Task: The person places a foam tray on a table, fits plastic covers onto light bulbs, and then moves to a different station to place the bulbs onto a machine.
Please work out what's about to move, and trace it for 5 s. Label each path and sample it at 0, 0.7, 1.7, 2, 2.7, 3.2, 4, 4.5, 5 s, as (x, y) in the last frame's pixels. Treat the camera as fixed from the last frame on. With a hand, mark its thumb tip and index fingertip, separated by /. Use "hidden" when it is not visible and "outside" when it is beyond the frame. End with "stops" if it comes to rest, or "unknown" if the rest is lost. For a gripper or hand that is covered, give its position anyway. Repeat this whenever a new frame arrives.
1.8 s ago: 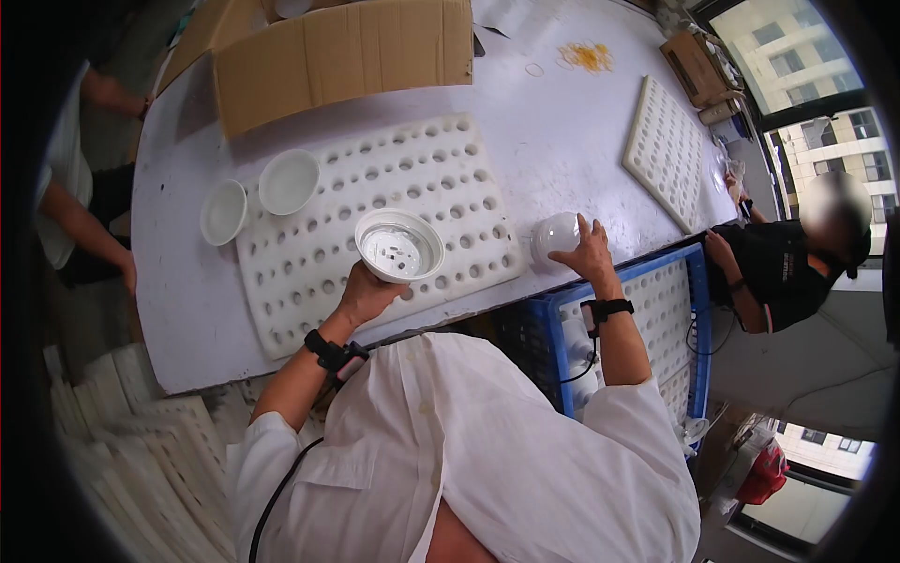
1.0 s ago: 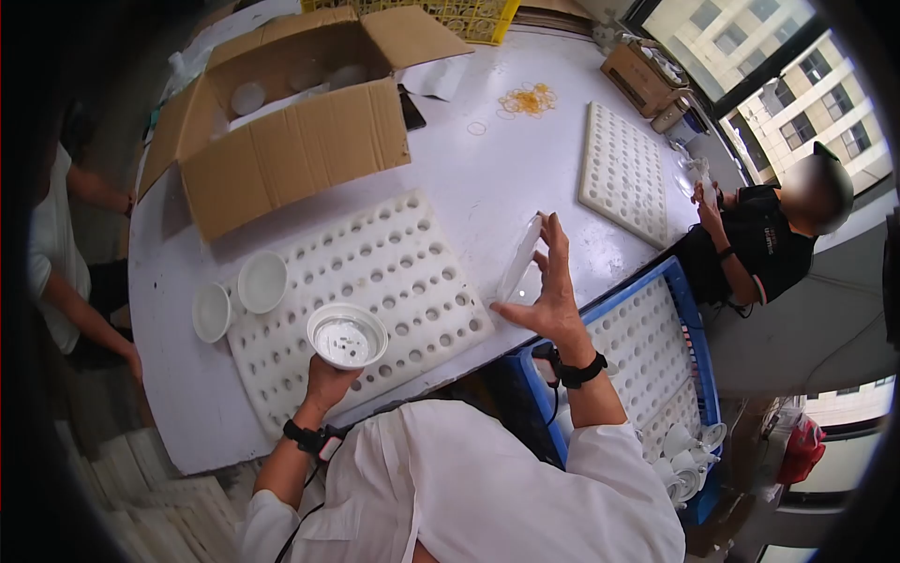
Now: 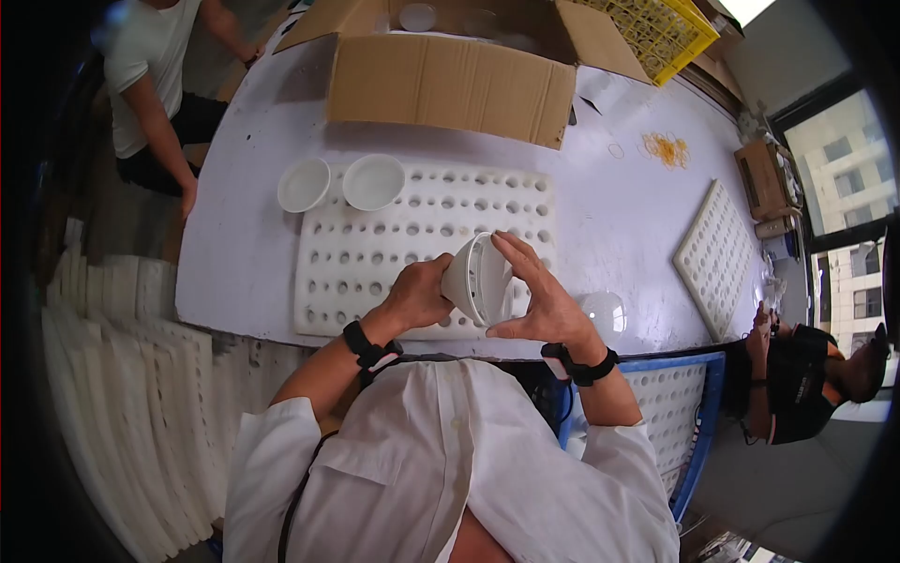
white light bulb: (471, 280) (466, 258) (477, 268) (480, 265) (460, 259) (464, 269) (458, 279) (456, 281) (455, 287)
clear plastic bulb cover: (491, 280) (481, 251) (483, 261) (483, 258) (459, 244) (450, 260) (449, 267) (446, 269) (432, 282)
left hand: (456, 294)/(456, 271) (445, 283)/(447, 265) (453, 246)/(459, 220) (444, 240)/(456, 215) (429, 239)/(460, 238) (452, 244)/(464, 221) (455, 250)/(458, 226) (453, 250)/(459, 220) (431, 278)/(450, 244)
right hand: (492, 337)/(497, 238) (470, 315)/(488, 228) (482, 295)/(471, 261) (487, 294)/(466, 261) (456, 295)/(509, 204) (443, 312)/(483, 222) (437, 321)/(477, 230) (442, 318)/(477, 220) (461, 328)/(462, 251)

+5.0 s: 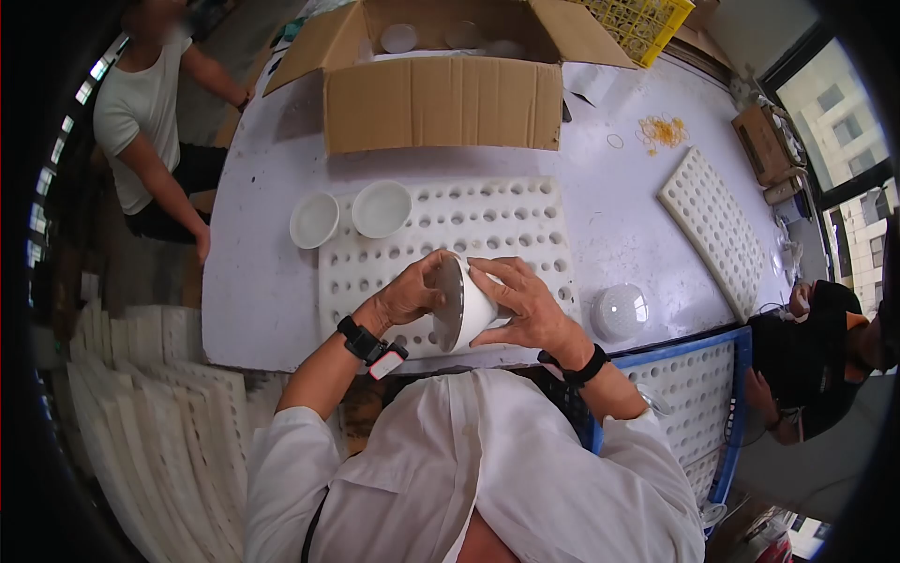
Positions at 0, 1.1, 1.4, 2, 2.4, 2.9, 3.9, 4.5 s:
white light bulb: (471, 303) (488, 264) (478, 267) (453, 278) (462, 275) (464, 250) (458, 254) (469, 257)
clear plastic bulb cover: (449, 301) (489, 272) (480, 268) (455, 277) (463, 274) (466, 251) (476, 265) (487, 278)
left hand: (446, 297)/(462, 261) (488, 292)/(482, 228) (470, 277)/(465, 222) (448, 298)/(430, 241) (447, 262)/(448, 239) (459, 272)/(439, 208) (471, 270)/(464, 240) (476, 287)/(478, 257)
right hand: (482, 341)/(472, 268) (525, 272)/(517, 239) (503, 264)/(497, 239) (465, 273)/(462, 251) (474, 272)/(473, 245) (483, 243)/(468, 226) (494, 266)/(474, 230) (502, 283)/(487, 230)

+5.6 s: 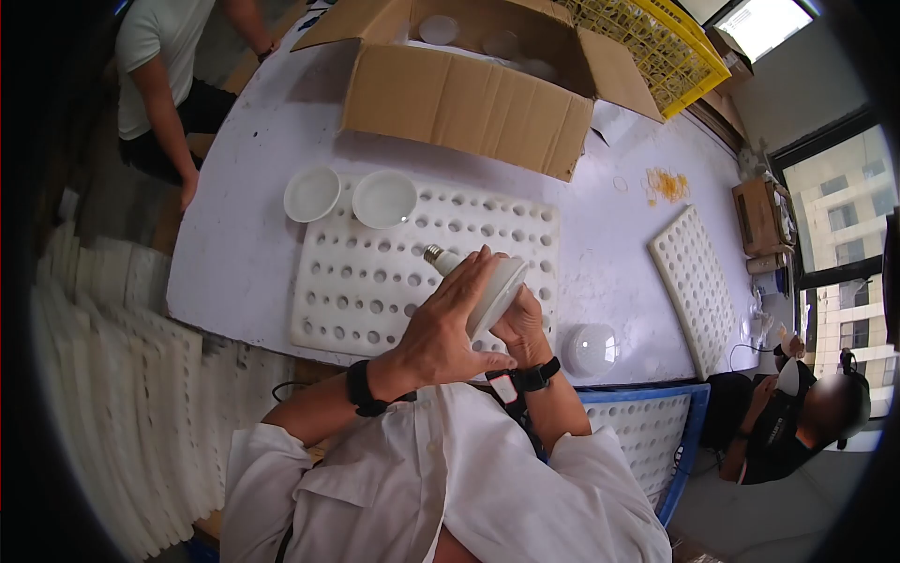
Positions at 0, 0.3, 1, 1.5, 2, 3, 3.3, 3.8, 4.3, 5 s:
white light bulb: (487, 289) (467, 312) (454, 314) (460, 328) (450, 303) (451, 262) (441, 291) (463, 218) (464, 209) (464, 209)
clear plastic bulb cover: (503, 298) (487, 315) (471, 311) (473, 326) (467, 301) (453, 291) (442, 298) (463, 215) (463, 207) (463, 207)
left hand: (511, 364)/(492, 257) (453, 348)/(470, 259) (423, 323)/(444, 272) (430, 327)/(452, 284) (444, 335)/(440, 262) (443, 306)/(436, 238) (437, 310)/(429, 263) (465, 215)/(458, 209) (458, 235)/(442, 232) (416, 325)/(417, 288)
right hand: (524, 289)/(497, 253) (508, 291)/(464, 276) (475, 275)/(457, 265) (481, 288)/(460, 279) (478, 277)/(464, 262) (458, 306)/(485, 250) (450, 315)/(464, 270) (559, 254)/(538, 235) (490, 319)/(518, 276) (580, 303)/(597, 281)

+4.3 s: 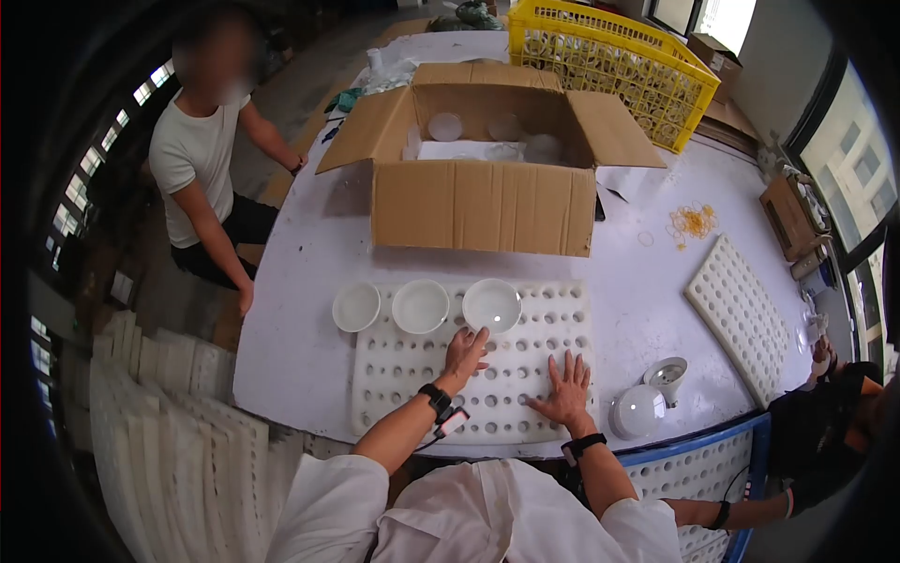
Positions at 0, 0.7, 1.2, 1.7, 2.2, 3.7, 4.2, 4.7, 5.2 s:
white light bulb: (665, 377) (665, 377) (666, 377) (691, 370) (621, 380) (482, 398) (502, 404) (475, 405) (457, 391)
clear plastic bulb cover: (638, 411) (638, 411) (638, 411) (638, 411) (638, 411) (651, 398) (544, 399) (507, 396) (502, 365)
left hand: (488, 330)/(477, 328) (464, 413)/(461, 380) (466, 446)/(464, 399) (459, 441)/(470, 412) (454, 436)/(453, 413) (482, 420)/(479, 399) (490, 424)/(492, 393) (470, 419)/(471, 390) (478, 415)/(481, 395)
right hand: (531, 400)/(554, 357) (610, 374)/(623, 350) (665, 403)/(675, 390) (683, 391)/(692, 386) (594, 395)/(592, 396) (628, 419)/(663, 378) (532, 439)/(551, 369) (495, 445)/(500, 370) (486, 427)/(492, 361)

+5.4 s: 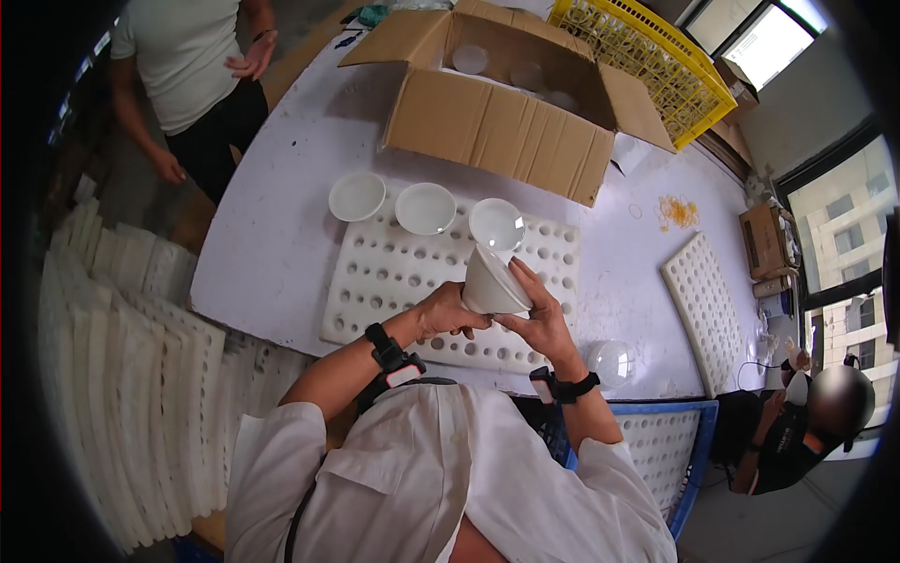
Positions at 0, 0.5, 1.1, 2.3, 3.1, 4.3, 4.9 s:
white light bulb: (491, 286) (491, 267) (481, 257) (468, 275) (462, 293) (481, 286) (539, 301)
clear plastic bulb cover: (505, 279) (507, 261) (484, 254) (469, 271) (462, 291) (465, 276) (529, 289)
left hand: (489, 324)/(489, 311) (489, 306)/(486, 259) (484, 267)/(487, 247) (462, 275)/(463, 251) (463, 299)/(448, 265) (470, 266)/(478, 238) (541, 270)/(551, 256)
right hand: (496, 323)/(511, 264) (496, 307)/(513, 250) (484, 291)/(497, 243) (479, 312)/(493, 254) (476, 305)/(477, 277) (482, 323)/(490, 280) (521, 334)/(557, 286)

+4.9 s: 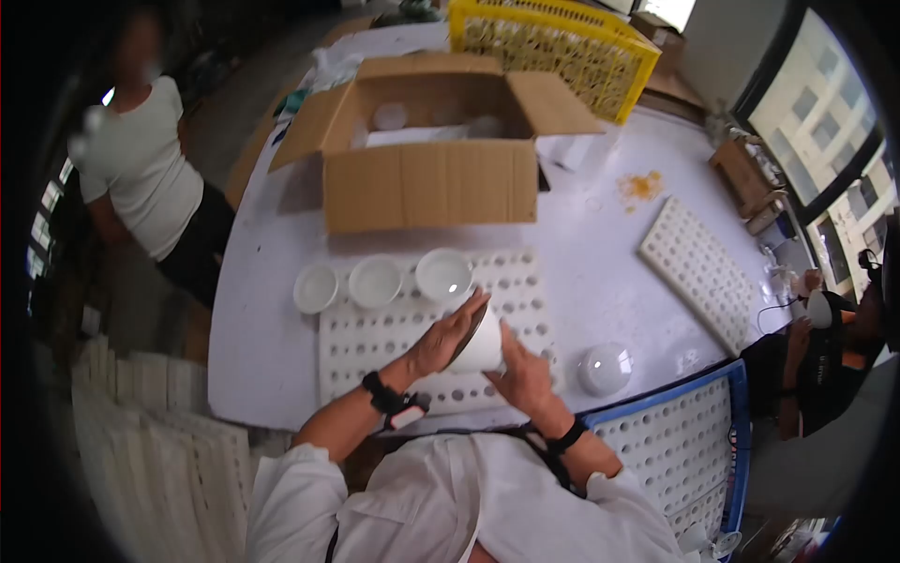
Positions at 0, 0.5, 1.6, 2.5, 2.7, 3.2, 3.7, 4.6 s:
white light bulb: (480, 343) (414, 342) (492, 369) (513, 268) stops
clear plastic bulb cover: (467, 335) (397, 341) (493, 368) (515, 266) stops
white light bulb: hidden hidden (646, 319) (646, 319) (646, 319) (628, 325) (645, 305) (407, 356)
left hand: (468, 316)/(483, 295) (384, 341)/(413, 327) (492, 375)/(484, 343) (513, 264)/(501, 265) (509, 257)/(500, 263) (450, 401)/(436, 358) (438, 396)/(429, 353) (429, 381)/(427, 365)
right hand: (486, 374)/(502, 321) (435, 364)/(429, 310) (499, 373)/(501, 354) (566, 288)/(575, 268) (664, 312)/(666, 295) (628, 346)/(635, 339) (617, 319)/(619, 316) (475, 403)/(481, 406)

